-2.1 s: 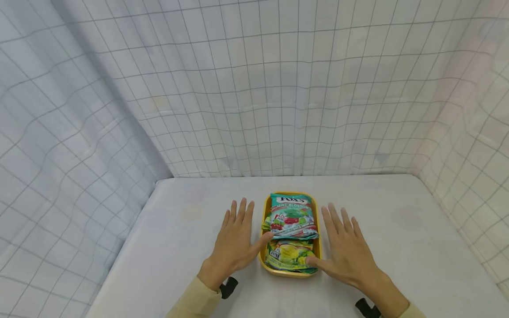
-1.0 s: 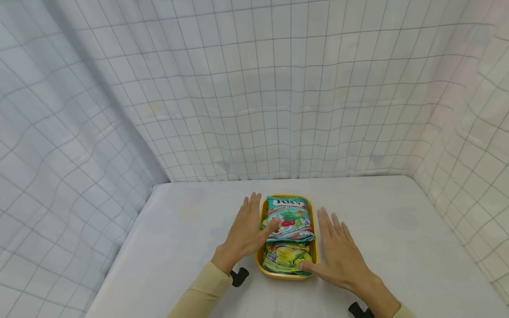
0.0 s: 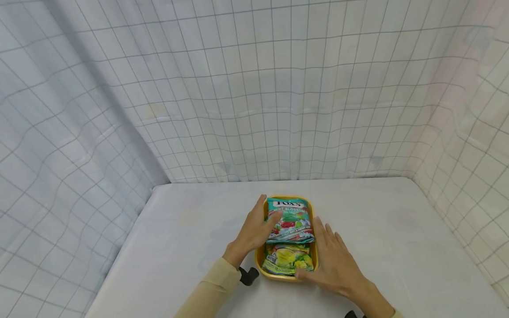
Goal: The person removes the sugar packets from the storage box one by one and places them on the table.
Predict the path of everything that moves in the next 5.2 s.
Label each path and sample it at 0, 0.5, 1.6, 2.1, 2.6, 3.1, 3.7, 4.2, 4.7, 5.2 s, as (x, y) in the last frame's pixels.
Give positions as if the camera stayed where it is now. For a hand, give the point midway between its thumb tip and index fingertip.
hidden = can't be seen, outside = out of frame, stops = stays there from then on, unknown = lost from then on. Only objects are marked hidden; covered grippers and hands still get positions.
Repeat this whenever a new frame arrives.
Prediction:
teal Fox's candy packet: (289, 221) (289, 221) (288, 220) (288, 219) (289, 218) (288, 219) (282, 217) (269, 213) (255, 207) (237, 206)
left hand: (264, 201) (270, 204) (275, 214) (276, 212) (277, 211) (275, 211) (267, 210) (254, 206) (239, 202) (221, 201)

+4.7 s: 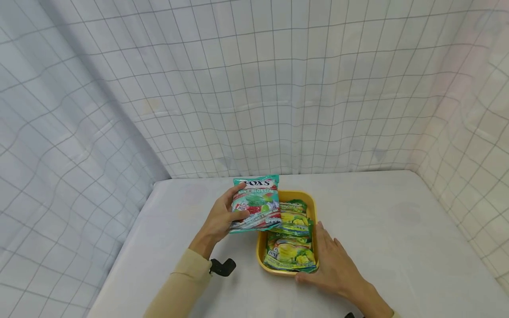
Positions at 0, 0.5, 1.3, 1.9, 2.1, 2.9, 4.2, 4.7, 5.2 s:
teal Fox's candy packet: (256, 203) (239, 201) (226, 205) (228, 211) (230, 212) (236, 212) (240, 214) stops
left hand: (240, 197) (222, 197) (209, 202) (212, 207) (214, 208) (222, 208) (213, 200) (222, 191) (230, 187)

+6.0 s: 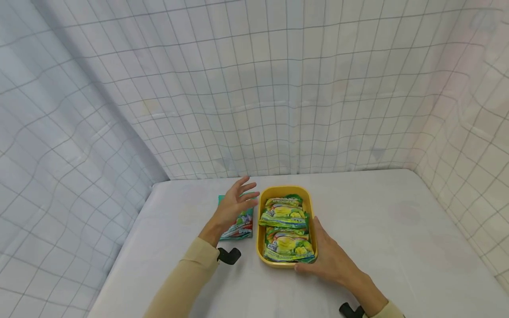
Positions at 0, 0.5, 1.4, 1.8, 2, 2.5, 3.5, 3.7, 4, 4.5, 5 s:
left hand: (246, 187) (260, 196) (269, 200) (272, 204) (273, 205) (276, 210) (270, 206) stops

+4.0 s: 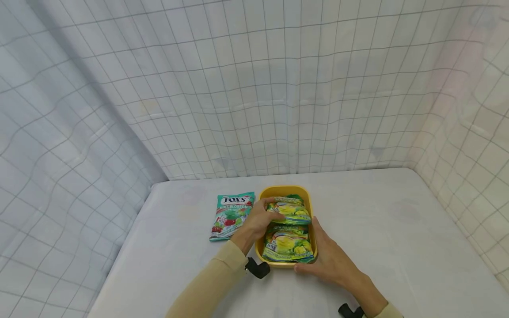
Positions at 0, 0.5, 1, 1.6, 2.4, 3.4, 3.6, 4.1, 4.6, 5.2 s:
green Fox's candy packet: (288, 209) (287, 210) (286, 209) (282, 212) (257, 206) (223, 204) (213, 204) (204, 208) (194, 217) (194, 220)
left hand: (273, 206) (273, 202) (271, 204) (264, 206) (238, 205) (203, 205) (194, 206) (184, 211) (176, 218) (175, 220)

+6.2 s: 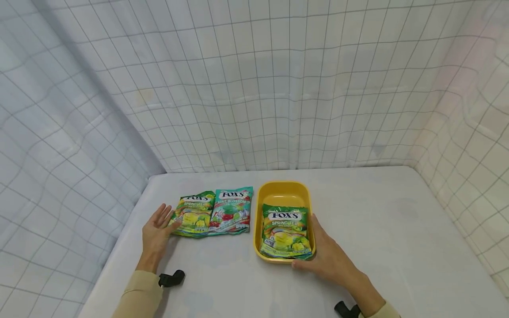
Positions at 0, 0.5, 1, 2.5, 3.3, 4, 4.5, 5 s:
left hand: (165, 211) (164, 208) (182, 201) (233, 191) (256, 199) (262, 214) (268, 221) (270, 220)

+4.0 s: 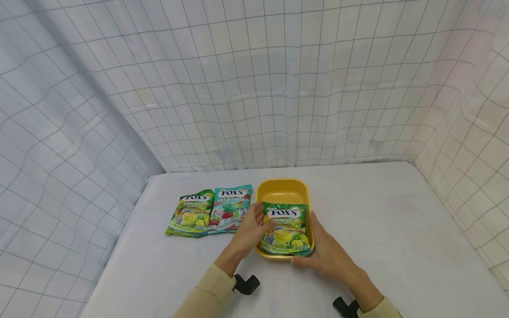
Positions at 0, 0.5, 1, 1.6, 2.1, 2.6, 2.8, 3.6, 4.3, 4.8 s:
green Fox's candy packet: (285, 230) (285, 229) (285, 228) (287, 226) (287, 224) (287, 224) (286, 222) (275, 218) (249, 216) (237, 219)
left hand: (261, 211) (267, 218) (269, 218) (270, 214) (273, 212) (276, 212) (275, 212) (262, 208) (236, 207) (223, 213)

